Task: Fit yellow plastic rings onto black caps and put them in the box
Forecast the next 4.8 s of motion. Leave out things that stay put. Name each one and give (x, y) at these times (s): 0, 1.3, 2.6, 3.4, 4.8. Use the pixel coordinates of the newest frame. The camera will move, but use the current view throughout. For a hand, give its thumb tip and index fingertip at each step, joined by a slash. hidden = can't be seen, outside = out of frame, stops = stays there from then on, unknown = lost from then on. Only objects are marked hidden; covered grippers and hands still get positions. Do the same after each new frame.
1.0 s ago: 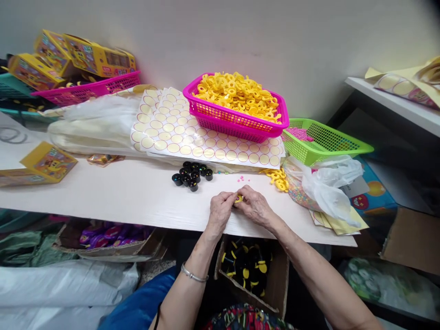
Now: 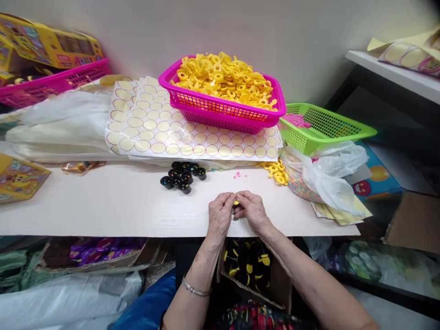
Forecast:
yellow plastic ring: (236, 203) (281, 254) hidden hidden hidden
black plastic cap: (186, 189) (186, 189) (182, 189) (229, 196) (228, 197)
left hand: (236, 196)/(238, 197) (278, 256)/(284, 248) (191, 189)/(181, 187) (235, 202)/(230, 193) (233, 202)/(232, 197)
right hand: (237, 195)/(234, 199) (285, 279)/(263, 233) (256, 255)/(250, 251) (238, 176)/(236, 180) (231, 194)/(231, 199)

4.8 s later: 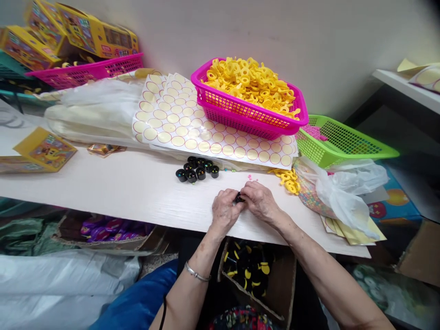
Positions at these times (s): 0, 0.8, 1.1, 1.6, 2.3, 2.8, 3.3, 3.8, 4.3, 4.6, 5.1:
black plastic cap: (238, 197) (241, 198) (243, 197) (242, 197) (245, 197) (247, 198) (247, 199) (246, 199) (244, 200) (246, 202) (255, 206)
yellow plastic ring: hidden hidden hidden hidden hidden (290, 188) (271, 202) (253, 194) (243, 196) stops
left hand: (243, 203)/(242, 198) (244, 203)/(243, 198) (246, 202)/(243, 198) (245, 203)/(242, 199) (245, 202)/(241, 195) (245, 203)/(242, 196) (246, 204)/(243, 197) (246, 205)/(243, 199) (240, 204)/(244, 198) (239, 204)/(243, 198) (246, 194)/(246, 193)
right hand: (243, 194)/(242, 200) (246, 197)/(243, 197) (244, 190)/(246, 193) (241, 192)/(246, 195) (290, 191)/(290, 188) (292, 195)/(290, 189) (272, 207)/(272, 194) (253, 201)/(254, 196) (246, 202)/(245, 202) (245, 201)/(245, 200) (247, 191)/(246, 196)

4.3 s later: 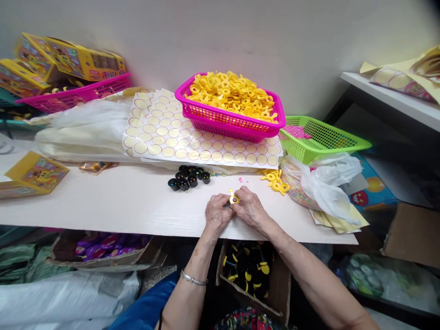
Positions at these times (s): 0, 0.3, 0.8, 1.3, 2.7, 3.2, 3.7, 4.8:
yellow plastic ring: (234, 199) (234, 199) (235, 201) (237, 198) (265, 251) hidden hidden hidden
black plastic cap: (173, 184) (173, 184) (173, 184) (173, 184) (173, 184) (173, 184) (167, 187) (230, 202)
left hand: (232, 207)/(236, 201) (231, 207)/(235, 201) (236, 197)/(237, 196) unknown
right hand: (237, 204)/(236, 205) (236, 204)/(236, 203) (236, 194)/(236, 198) (236, 192)/(236, 199) (266, 261)/(254, 241) (251, 273)/(244, 261) (240, 253)/(237, 254) (243, 187)/(241, 188)

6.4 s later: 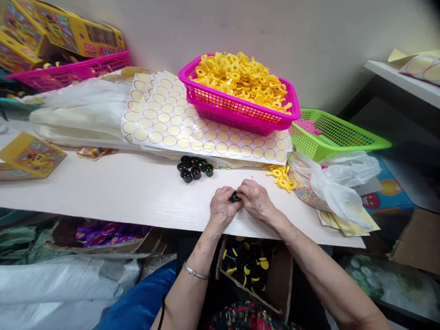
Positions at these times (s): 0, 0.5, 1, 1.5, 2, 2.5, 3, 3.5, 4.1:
yellow plastic ring: hidden hidden hidden (273, 183) (277, 184) (282, 218) (284, 195) (260, 194) (237, 196)
yellow plastic ring: hidden hidden hidden hidden hidden (273, 217) (249, 211) (260, 207) (273, 203)
left hand: (240, 200)/(239, 198) (238, 200)/(239, 196) (240, 203)/(239, 196) (242, 203)/(236, 187) (235, 197)/(230, 188) (280, 216)/(280, 214) (252, 217)/(257, 217) (237, 213)/(236, 207) (234, 203)/(237, 197)
right hand: (239, 194)/(238, 199) (240, 195)/(236, 199) (275, 185)/(274, 180) (271, 189)/(270, 181) (274, 191)/(276, 181) (282, 231)/(284, 211) (278, 199)/(280, 193) (256, 200)/(255, 192) (237, 200)/(237, 200)

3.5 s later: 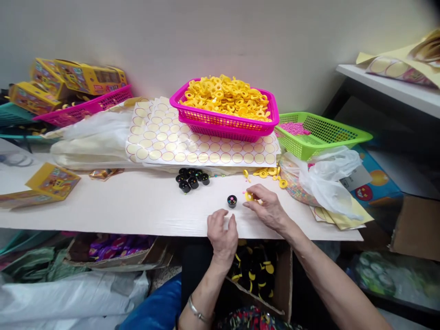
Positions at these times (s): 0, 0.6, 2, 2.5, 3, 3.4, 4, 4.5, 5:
yellow plastic ring: (249, 196) (231, 200) (234, 199) (236, 199) (246, 218) (267, 249) (285, 272) (275, 270) (273, 272)
yellow plastic ring: (255, 209) (268, 204) stops
left hand: (231, 217)/(229, 211) (229, 207)/(232, 201) (234, 195)/(232, 202) (235, 193)/(234, 203) (251, 227)/(251, 216) (265, 256)/(271, 246) (289, 275)/(290, 267) (278, 272)/(279, 268) (271, 273)/(280, 271)
right hand: (246, 202)/(245, 195) (232, 204)/(231, 204) (229, 204)/(230, 201) (230, 204)/(233, 201) (247, 230)/(245, 219) (277, 275)/(267, 238) (289, 302)/(269, 255) (282, 299)/(262, 254) (287, 311)/(261, 258)

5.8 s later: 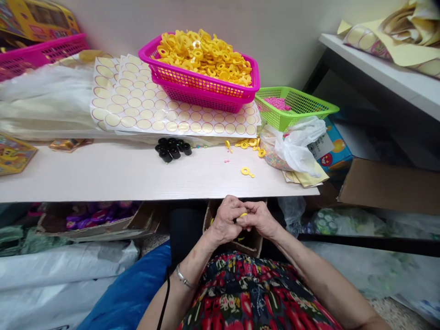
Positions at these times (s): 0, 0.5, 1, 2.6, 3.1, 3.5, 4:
black plastic cap: (166, 157) (166, 157) (166, 157) (188, 163) (221, 175) stops
left hand: (249, 221)/(249, 226) (246, 224)/(247, 228) (248, 229)/(249, 223) (190, 166)/(185, 160) (224, 180)/(221, 171) (226, 180)/(223, 172) (224, 180)/(224, 175)
right hand: (238, 223)/(236, 216) (238, 225)/(235, 217) (241, 230)/(237, 218) (242, 174)/(246, 172) (236, 166)/(234, 164) (229, 162)/(228, 164) (223, 171)/(223, 175)

